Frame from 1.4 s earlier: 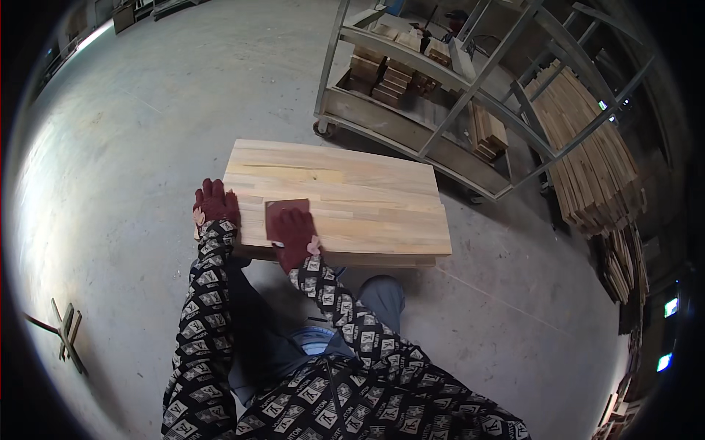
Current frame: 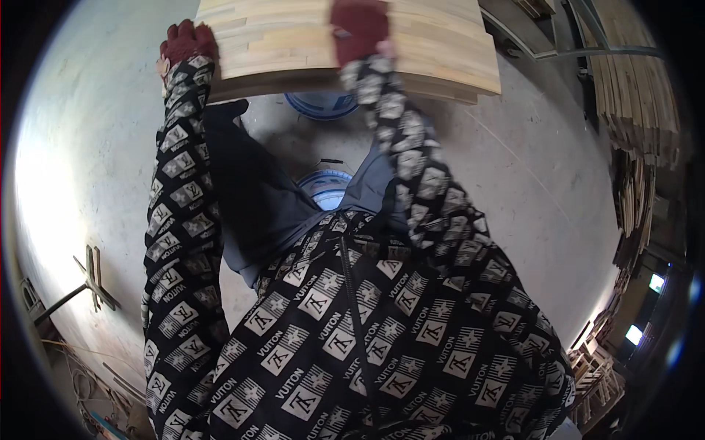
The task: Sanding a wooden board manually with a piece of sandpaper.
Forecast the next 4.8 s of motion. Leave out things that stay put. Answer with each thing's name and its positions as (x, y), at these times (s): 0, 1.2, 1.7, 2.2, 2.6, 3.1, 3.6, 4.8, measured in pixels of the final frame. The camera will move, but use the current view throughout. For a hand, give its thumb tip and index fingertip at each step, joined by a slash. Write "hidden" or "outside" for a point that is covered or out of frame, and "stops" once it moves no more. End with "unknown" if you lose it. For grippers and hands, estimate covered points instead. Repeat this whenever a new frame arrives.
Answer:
reddish-brown sandpaper sheet: (359, 18) (487, 50) (314, 40) (357, 36) (442, 56) (294, 54) (444, 49) (430, 20)
left hand: (203, 27)/(190, 24) (201, 29)/(191, 25) (201, 32)/(188, 25) (198, 32)/(186, 28) (197, 35)/(186, 28) (197, 37)/(185, 30) stops
right hand: (339, 35)/(344, 9) (471, 48)/(474, 33) (308, 63)/(309, 37) (328, 57)/(341, 32) (418, 75)/(425, 51) (284, 89)/(277, 58) (417, 61)/(433, 45) (411, 30)/(418, 16)

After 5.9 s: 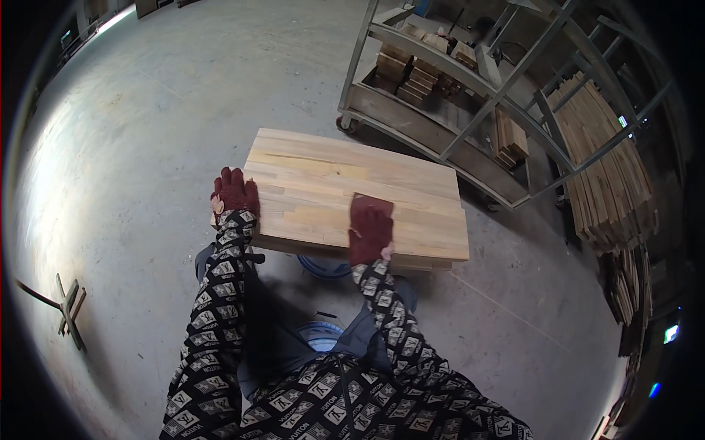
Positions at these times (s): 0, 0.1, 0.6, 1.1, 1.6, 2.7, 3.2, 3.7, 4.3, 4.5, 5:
reddish-brown sandpaper sheet: (371, 216) (328, 219) (454, 219) (362, 225) (346, 217) (410, 227) (312, 221) (459, 217) (467, 221) (436, 210) (443, 231)
right hand: (354, 233)/(363, 214) (312, 243)/(316, 219) (436, 227)/(445, 214) (351, 249)/(348, 227) (328, 238)/(336, 215) (397, 243)/(399, 224) (303, 242)/(306, 222) (443, 220)/(451, 210) (454, 222)/(459, 212) (404, 215)/(411, 198) (428, 243)/(435, 226)

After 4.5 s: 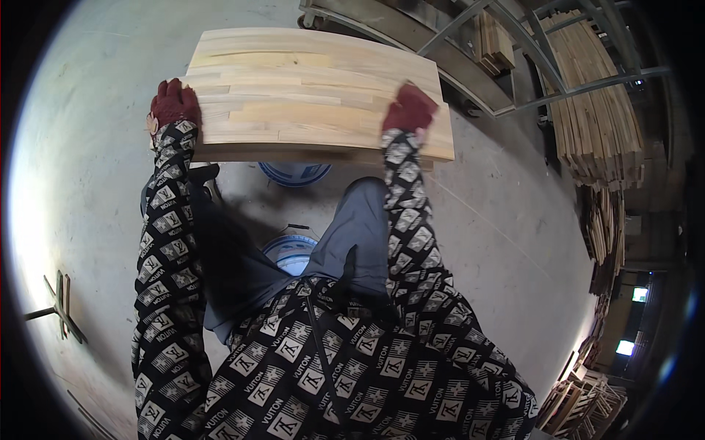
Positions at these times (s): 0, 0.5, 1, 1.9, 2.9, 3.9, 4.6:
reddish-brown sandpaper sheet: (415, 104) (424, 127) (287, 124) (398, 124) (413, 117) (282, 116) (278, 97)
right hand: (377, 109)/(385, 90) (407, 141)/(415, 122) (279, 161)/(276, 132) (380, 140)/(387, 119) (390, 123)/(399, 108) (267, 143)/(269, 113) (268, 116)/(264, 100)

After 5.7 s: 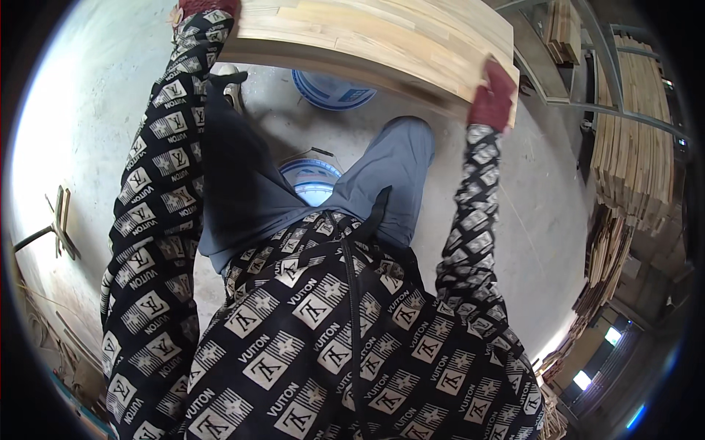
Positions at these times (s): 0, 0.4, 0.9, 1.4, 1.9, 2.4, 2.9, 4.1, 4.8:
reddish-brown sandpaper sheet: (498, 82) (340, 27) (506, 70) (448, 48) (347, 32) (511, 104) (448, 63) (426, 22) (445, 26)
right hand: (484, 87)/(487, 67) (326, 60)/(336, 25) (491, 66)/(500, 55) (430, 60)/(439, 42) (323, 60)/(344, 21) (492, 98)/(503, 82) (429, 75)/(447, 56) (377, 27)/(390, 11) (420, 35)/(442, 21)

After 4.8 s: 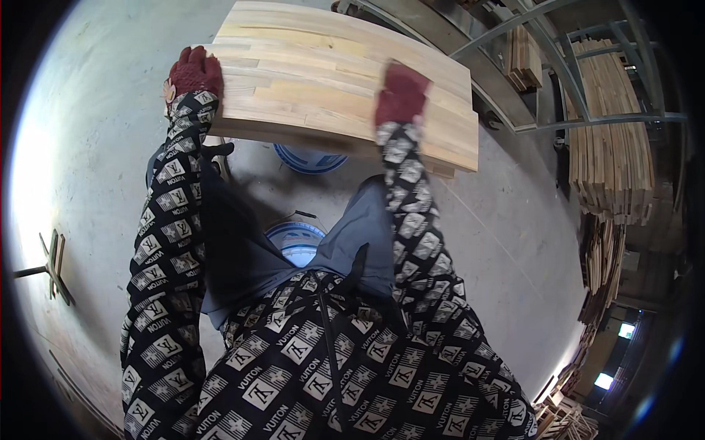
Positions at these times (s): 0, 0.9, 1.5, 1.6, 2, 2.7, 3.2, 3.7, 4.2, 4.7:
reddish-brown sandpaper sheet: (405, 85) (325, 85) (372, 90) (329, 89) (325, 93) (318, 112) (361, 98) (195, 69) (271, 66) (372, 97)
left hand: (211, 58)/(198, 47) (212, 59)/(201, 48) (239, 59)/(217, 32) (274, 94)/(269, 47) (321, 127)/(331, 100) (322, 147)/(336, 117) (386, 124)/(386, 97) (219, 68)/(213, 56) (287, 85)/(292, 61) (386, 120)/(396, 97)
right hand: (384, 97)/(402, 80) (308, 112)/(310, 86) (352, 101)/(363, 85) (307, 101)/(314, 86) (360, 82)/(359, 69) (400, 90)/(413, 76) stops

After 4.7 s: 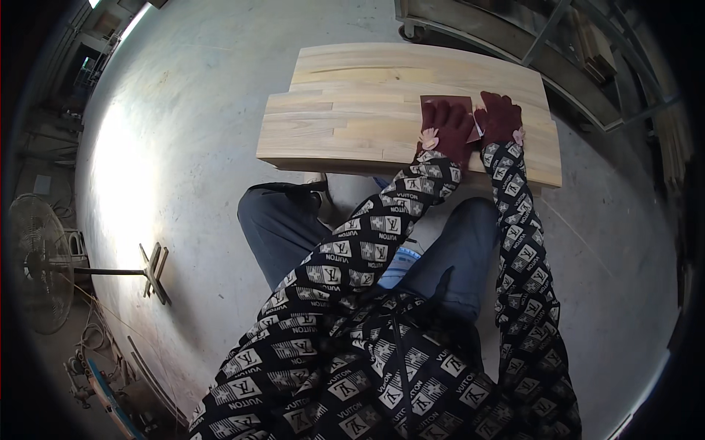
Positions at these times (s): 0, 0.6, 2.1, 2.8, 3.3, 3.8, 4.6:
reddish-brown sandpaper sheet: (447, 120) (383, 100) (411, 136) (393, 120) (271, 121) (372, 114) (325, 107)
left hand: (465, 142)/(469, 117) (411, 110)/(400, 88) (436, 158)/(431, 128) (418, 141)/(413, 113) (294, 111)/(282, 100) (393, 135)/(393, 110) (343, 123)/(344, 101)

